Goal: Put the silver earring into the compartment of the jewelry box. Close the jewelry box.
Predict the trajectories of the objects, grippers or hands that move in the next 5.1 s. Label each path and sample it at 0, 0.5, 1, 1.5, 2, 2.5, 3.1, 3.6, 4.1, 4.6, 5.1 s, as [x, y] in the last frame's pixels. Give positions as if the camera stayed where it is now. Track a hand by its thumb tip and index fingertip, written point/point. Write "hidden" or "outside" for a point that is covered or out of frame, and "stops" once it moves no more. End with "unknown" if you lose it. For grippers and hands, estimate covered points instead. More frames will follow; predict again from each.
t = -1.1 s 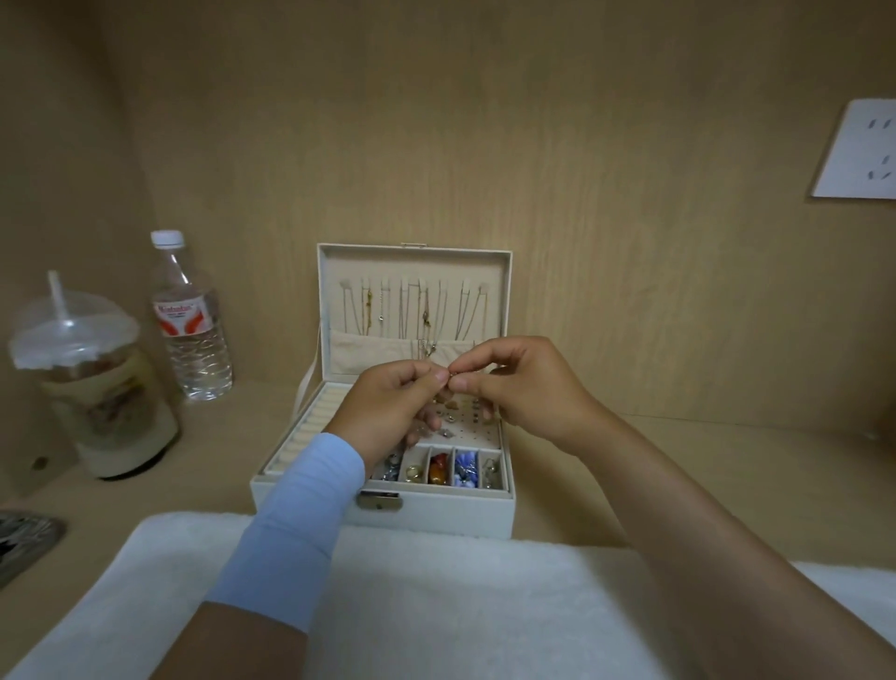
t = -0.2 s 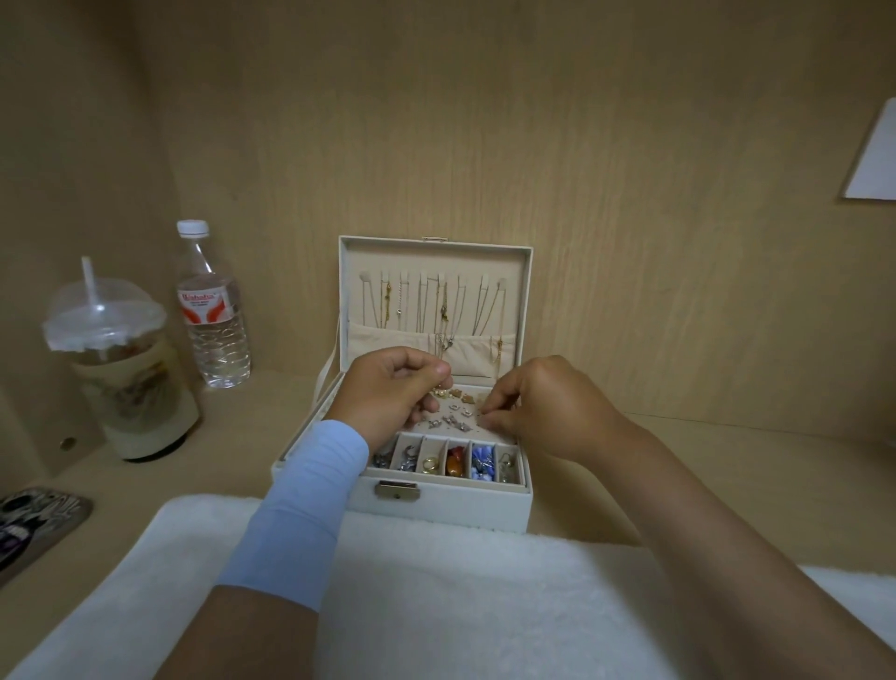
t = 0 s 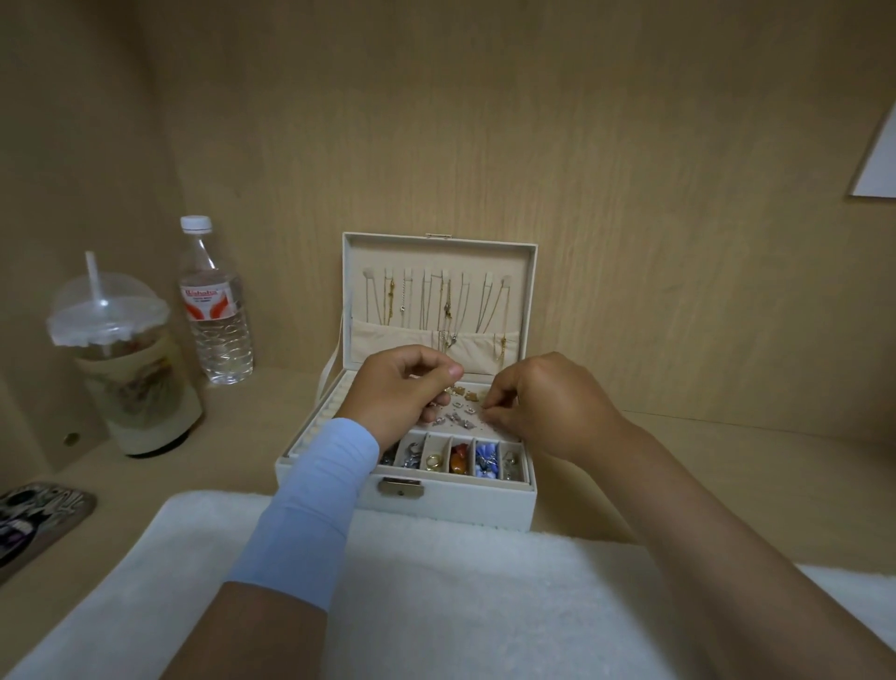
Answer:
white jewelry box: [421, 391] [421, 391] [421, 391] [421, 391] [421, 391] [421, 391] [421, 391] [421, 391] [422, 391] [420, 388] [406, 449]
small silver earring: [454, 383] [448, 385] [471, 347] [474, 353] [483, 355] [485, 366] [488, 421] [496, 410] hidden hidden hidden
left hand: [454, 368]/[457, 371] [453, 363]/[457, 364] [466, 340]/[470, 346] [467, 351]/[475, 354] [474, 359]/[483, 346] [477, 367]/[488, 374] [473, 411]/[489, 411] [470, 403]/[486, 400] [356, 292]/[334, 264] [354, 245]/[317, 207] [317, 423]/[319, 379]
right hand: [484, 411]/[483, 410] [483, 396]/[481, 406] [479, 350]/[477, 344] [481, 347]/[475, 344] [490, 353]/[488, 339] [492, 369]/[486, 362] [491, 425]/[492, 426] [502, 391]/[495, 399] [513, 322]/[529, 263] [518, 271]/[560, 208] [524, 437]/[510, 387]

